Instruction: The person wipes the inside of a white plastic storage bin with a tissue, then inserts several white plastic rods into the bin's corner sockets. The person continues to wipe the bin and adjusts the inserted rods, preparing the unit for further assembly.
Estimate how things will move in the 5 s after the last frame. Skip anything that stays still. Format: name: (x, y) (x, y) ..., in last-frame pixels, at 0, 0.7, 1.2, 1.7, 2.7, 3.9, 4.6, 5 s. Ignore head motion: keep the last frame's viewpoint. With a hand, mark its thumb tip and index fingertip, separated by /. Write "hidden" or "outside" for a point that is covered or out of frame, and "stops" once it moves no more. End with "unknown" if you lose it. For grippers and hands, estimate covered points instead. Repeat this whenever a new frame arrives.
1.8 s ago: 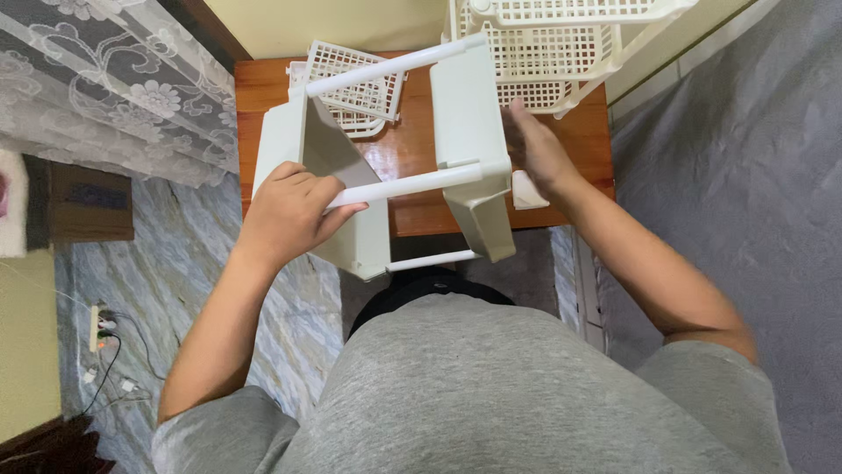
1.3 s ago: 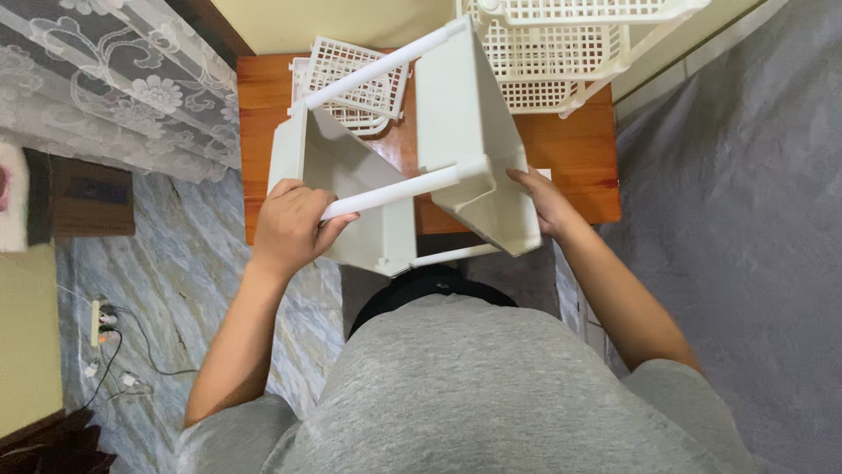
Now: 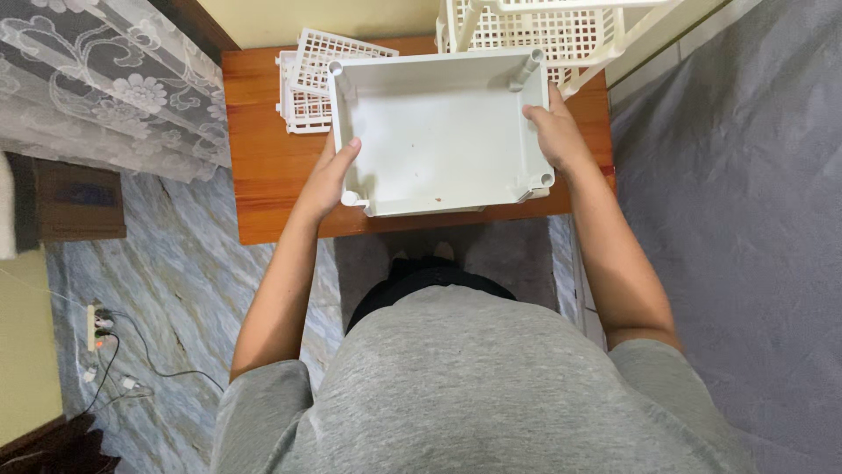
white tissue: (539, 192) (539, 192) (531, 188) (618, 72) (436, 118) (471, 55) (383, 149) (456, 188)
left hand: (354, 141)/(350, 115) (351, 139)/(340, 111) (325, 138)/(317, 112) (336, 153)/(319, 121) (355, 173)/(341, 132) (352, 174)/(337, 137) stops
right hand: (527, 108)/(531, 78) (554, 82)/(529, 83) (527, 181)/(547, 178) (615, 91)/(639, 81) (447, 158)/(419, 122) (455, 96)/(445, 54) (396, 185)/(361, 165) (455, 213)/(440, 199)

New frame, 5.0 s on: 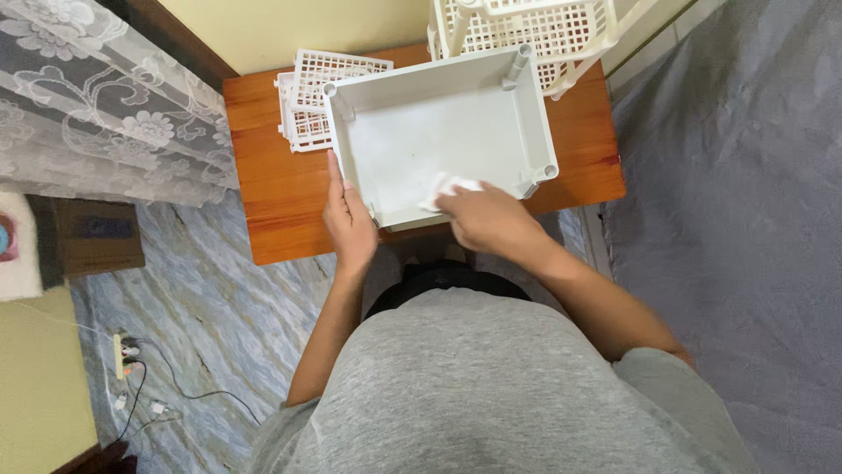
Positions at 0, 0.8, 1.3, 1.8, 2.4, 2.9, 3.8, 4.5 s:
white plastic two-tier storage bin: (441, 137) (436, 137) (434, 139) (434, 139) (430, 137) (432, 137) (436, 146) (413, 154)
white tissue: (449, 191) (471, 177) (559, 135) (551, 103) (593, 7) outside outside outside
left hand: (348, 185)/(330, 150) (346, 187)/(328, 152) (345, 187)/(329, 152) (342, 187)/(326, 153) (339, 182)/(323, 147) (339, 182)/(322, 146) (356, 181)/(341, 140) (327, 189)/(322, 158)
right hand: (455, 215)/(439, 202) (508, 198)/(471, 177) (564, 169)/(540, 148) (558, 139)/(534, 114) (596, 57)/(573, 35) (586, 16)/outside (527, 143)/(523, 110) (509, 154)/(502, 116)

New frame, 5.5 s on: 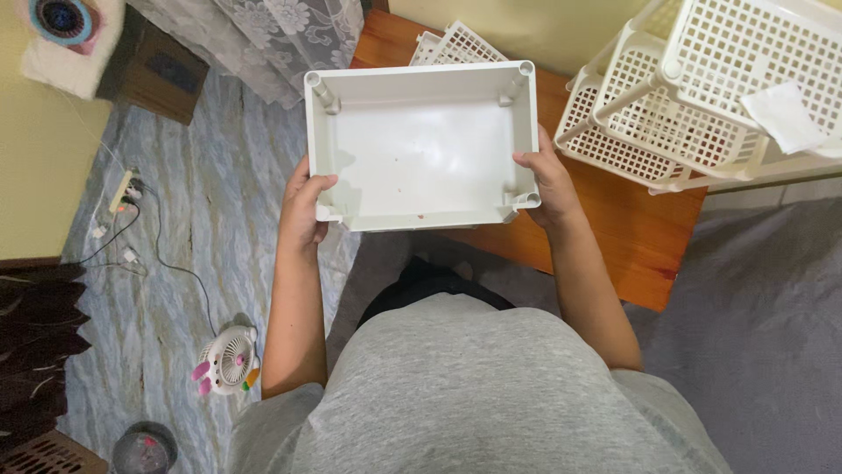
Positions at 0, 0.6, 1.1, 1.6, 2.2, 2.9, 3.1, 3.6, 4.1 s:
white plastic two-tier storage bin: (422, 147) (361, 116) (308, 109) (300, 106) (293, 111) (280, 119) (276, 123) (277, 125) (281, 129)
left hand: (330, 179)/(333, 147) (272, 164)/(273, 130) (230, 170)/(222, 132) (225, 168)/(217, 131) (220, 177)/(210, 140) (210, 185)/(202, 150) (208, 190)/(198, 151) (212, 191)/(202, 153) (214, 196)/(205, 160)
right hand: (519, 157)/(513, 116) (511, 141)/(507, 145) (475, 134)/(469, 140) (479, 138)/(476, 139) (481, 134)/(488, 129) (486, 126)/(484, 124) stops

